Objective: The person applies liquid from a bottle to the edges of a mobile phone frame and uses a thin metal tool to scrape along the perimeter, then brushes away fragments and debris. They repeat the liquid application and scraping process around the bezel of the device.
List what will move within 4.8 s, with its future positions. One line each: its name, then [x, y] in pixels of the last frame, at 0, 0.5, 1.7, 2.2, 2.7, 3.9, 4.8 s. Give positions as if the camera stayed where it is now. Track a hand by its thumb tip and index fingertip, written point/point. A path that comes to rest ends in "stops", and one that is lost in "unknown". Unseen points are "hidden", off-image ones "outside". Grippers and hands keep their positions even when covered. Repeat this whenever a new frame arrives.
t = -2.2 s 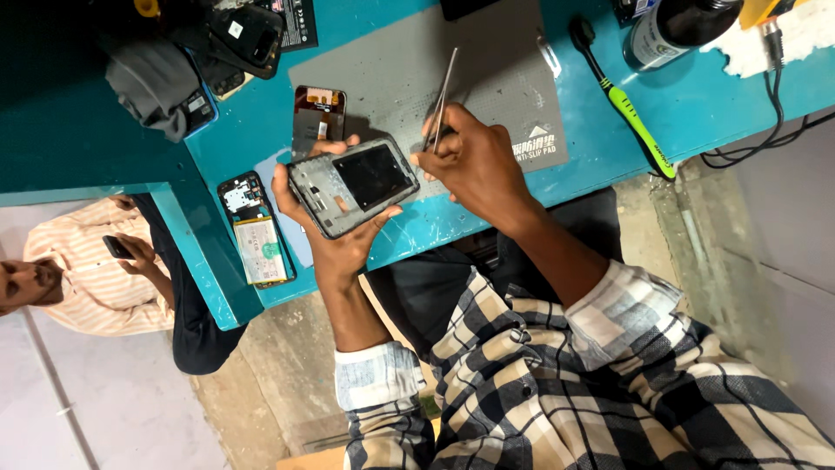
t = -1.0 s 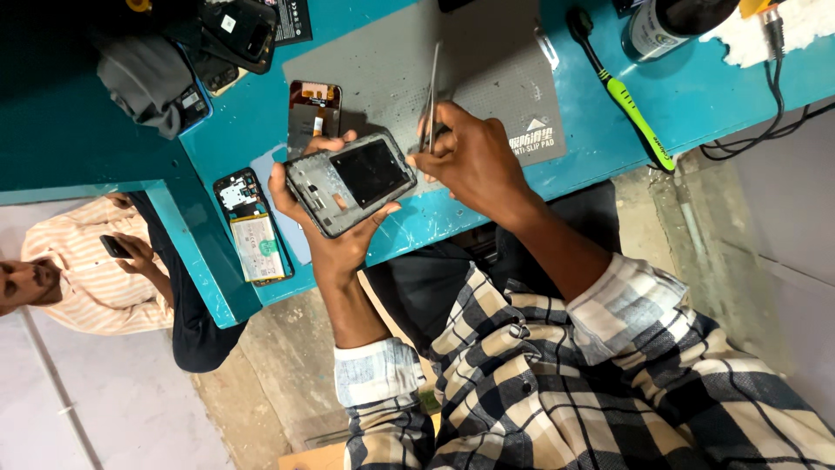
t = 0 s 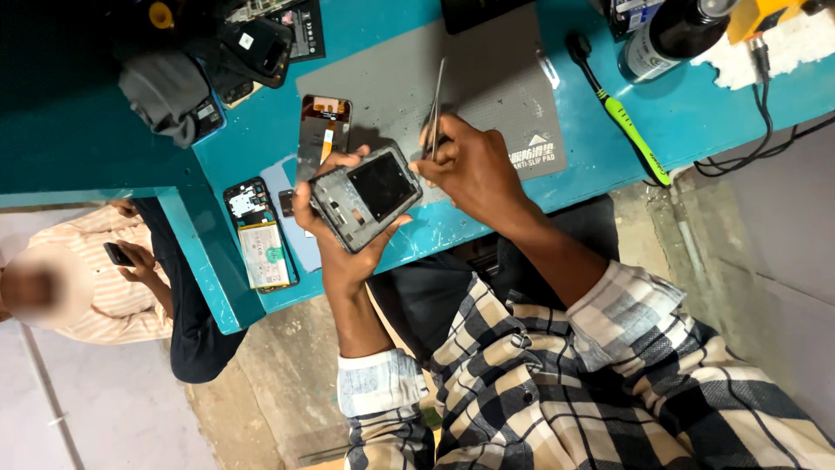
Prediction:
grey phone frame with black center panel: [365, 196] [378, 200] [332, 252] [288, 263] [257, 290] [245, 287] [255, 281]
thin metal scraping tool: [436, 110] [445, 110] [443, 86] stops
green and black toothbrush: [617, 112] [617, 112] [632, 118] [603, 203] [489, 338] [467, 347] [455, 345]
left hand: [417, 221]/[303, 185] [425, 223]/[318, 182] [376, 280]/[256, 224] [295, 322]/[287, 205] [272, 361]/[256, 221] [249, 349]/[251, 231] [260, 340]/[257, 221]
right hand: [414, 165]/[427, 147] [428, 167]/[436, 148] [557, 116]/[575, 105] [588, 202]/[585, 180] [458, 311]/[434, 298] [447, 326]/[416, 319] [428, 326]/[396, 316]

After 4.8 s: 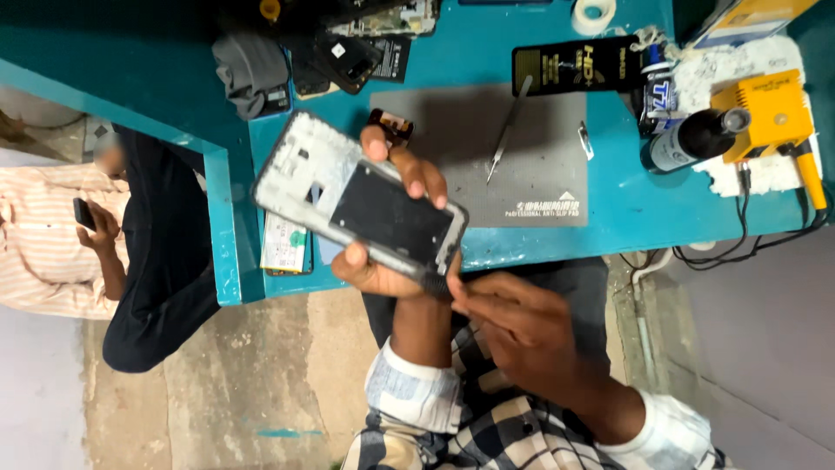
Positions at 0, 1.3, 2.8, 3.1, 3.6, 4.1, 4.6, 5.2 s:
grey phone frame with black center panel: [360, 201] [353, 209] [390, 217] [358, 210] [352, 223] [342, 239] [414, 291] [423, 342]
green and black toothbrush: [506, 311] [532, 261] [554, 244] [571, 296] [537, 316] [514, 373] [644, 313] [629, 312]
left hand: [352, 250]/[375, 155] [338, 264]/[354, 154] [362, 258]/[408, 159] [338, 259]/[367, 152] [339, 272]/[350, 162] [326, 298]/[353, 192] [453, 363]/[297, 238] [325, 422]/[329, 328]
right hand: [465, 306]/[449, 282] [506, 247]/[494, 226] [522, 239]/[505, 223] [533, 278]/[524, 256] [503, 298]/[492, 277] [475, 362]/[461, 336] [576, 312]/[567, 265] [580, 310]/[563, 280]

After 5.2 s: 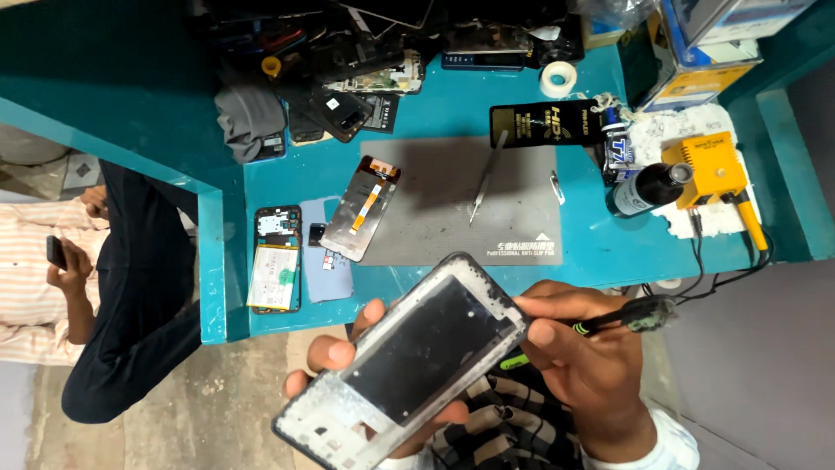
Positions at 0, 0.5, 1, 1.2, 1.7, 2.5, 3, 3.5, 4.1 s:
grey phone frame with black center panel: [402, 366] [400, 400] [412, 411] [402, 400] [393, 388] [391, 376] [385, 358] stops
green and black toothbrush: [586, 329] [577, 350] [570, 359] [561, 351] [543, 327] [541, 313] [541, 316] [539, 314] [538, 308]
left hand: [302, 448]/[310, 351] [274, 445]/[294, 366] [330, 400]/[341, 358] [349, 459]/[316, 388] [298, 447]/[315, 364] [430, 451]/[323, 385] [368, 447]/[315, 356] [352, 438]/[313, 347] [382, 437]/[316, 349]
right hand: [545, 329]/[529, 303] [538, 361]/[522, 333] [531, 373]/[514, 347] [521, 363]/[504, 338] [504, 324]/[493, 313] [500, 307]/[489, 303] [499, 311]/[487, 300] [500, 311]/[486, 298] [500, 306]/[489, 293]

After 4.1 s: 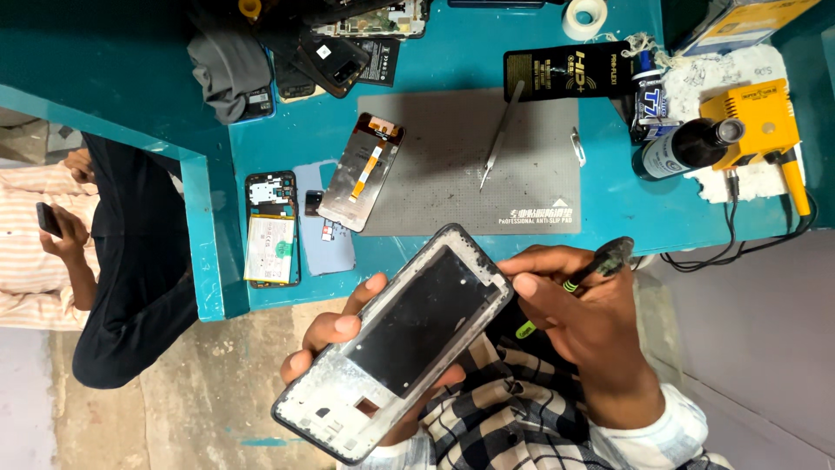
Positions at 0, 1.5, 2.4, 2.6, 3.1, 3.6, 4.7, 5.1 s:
grey phone frame with black center panel: [393, 343] [421, 367] [422, 351] [415, 354] [411, 371] [410, 403] [418, 371] [421, 365]
green and black toothbrush: [571, 285] [558, 287] [569, 270] [573, 274] [570, 288] [574, 316] [568, 274] [573, 294]
left hand: [396, 433]/[318, 335] [484, 411]/[372, 367] [483, 403]/[371, 350] [457, 413]/[354, 355] [440, 438]/[346, 370] [365, 467]/[325, 398] [468, 414]/[362, 361] [451, 416]/[371, 372]
right hand: [526, 282]/[513, 266] [513, 276]/[510, 267] [527, 254]/[514, 266] [526, 262]/[516, 267] [512, 291]/[509, 290] [512, 317]/[517, 314] [529, 256]/[516, 277] [507, 275]/[513, 260]

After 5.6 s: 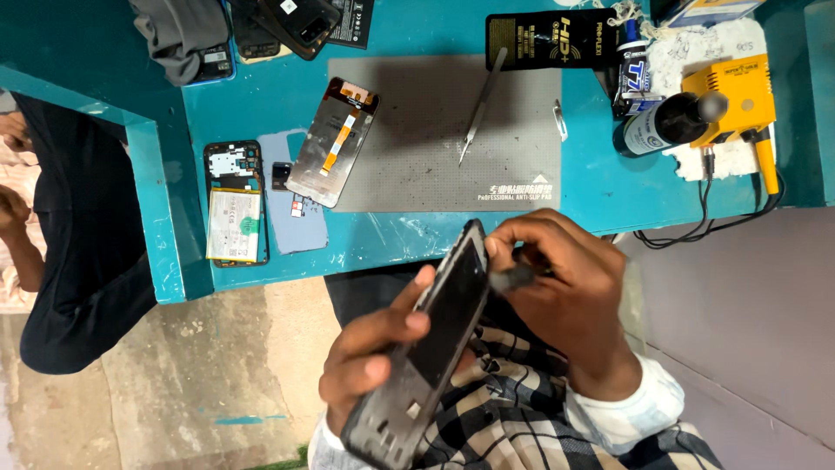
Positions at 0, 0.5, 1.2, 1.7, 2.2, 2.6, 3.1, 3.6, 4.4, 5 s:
grey phone frame with black center panel: [420, 346] [408, 307] [368, 329] [379, 344] [370, 351] [373, 340] [382, 336] [397, 335] [425, 341] [441, 335]
green and black toothbrush: [532, 273] [497, 213] [558, 198] [587, 217] [566, 284] [561, 272] [593, 180] [583, 130] stops
left hand: [453, 386]/[381, 361] [414, 330]/[383, 292] [418, 380]/[309, 318] [413, 406]/[315, 343] [299, 403]/[279, 346] [345, 411]/[292, 333] [405, 415]/[314, 322] [441, 401]/[332, 322] [380, 363]/[411, 335] [447, 353]/[426, 341]
right hand: [487, 238]/[500, 235] [473, 214]/[474, 201] [535, 183]/[532, 187] [526, 209]/[524, 200] [506, 300]/[500, 277] [508, 289]/[508, 267] [568, 171]/[582, 134] [587, 152]/[598, 105] [508, 239]/[511, 223] [494, 223]/[490, 214]

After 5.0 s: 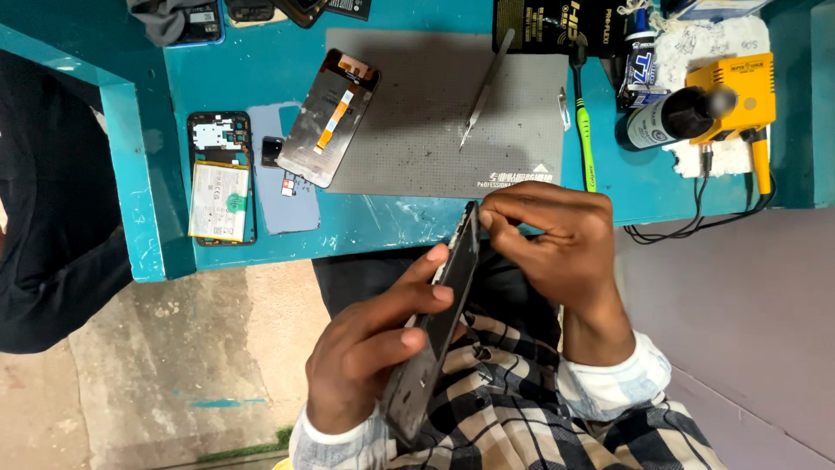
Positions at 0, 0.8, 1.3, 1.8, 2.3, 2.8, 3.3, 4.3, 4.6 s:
grey phone frame with black center panel: [432, 324] [427, 316] [415, 315] [399, 313] [401, 313] [399, 304] [416, 296] [430, 288] [425, 290]
left hand: [437, 343]/[418, 330] [442, 331]/[413, 316] [449, 345]/[398, 320] [383, 329]/[370, 306] [425, 347]/[380, 305] [438, 339]/[379, 285] [433, 323]/[402, 298] [425, 297]/[416, 294] [425, 294]/[416, 286]
right hand: [488, 211]/[484, 201] [475, 214]/[476, 204] [471, 210]/[469, 205] [468, 214]/[462, 211] [467, 222]/[464, 210] [457, 214]/[462, 207] [466, 204]/[456, 206] [458, 200]/[451, 201] [453, 199]/[446, 195]

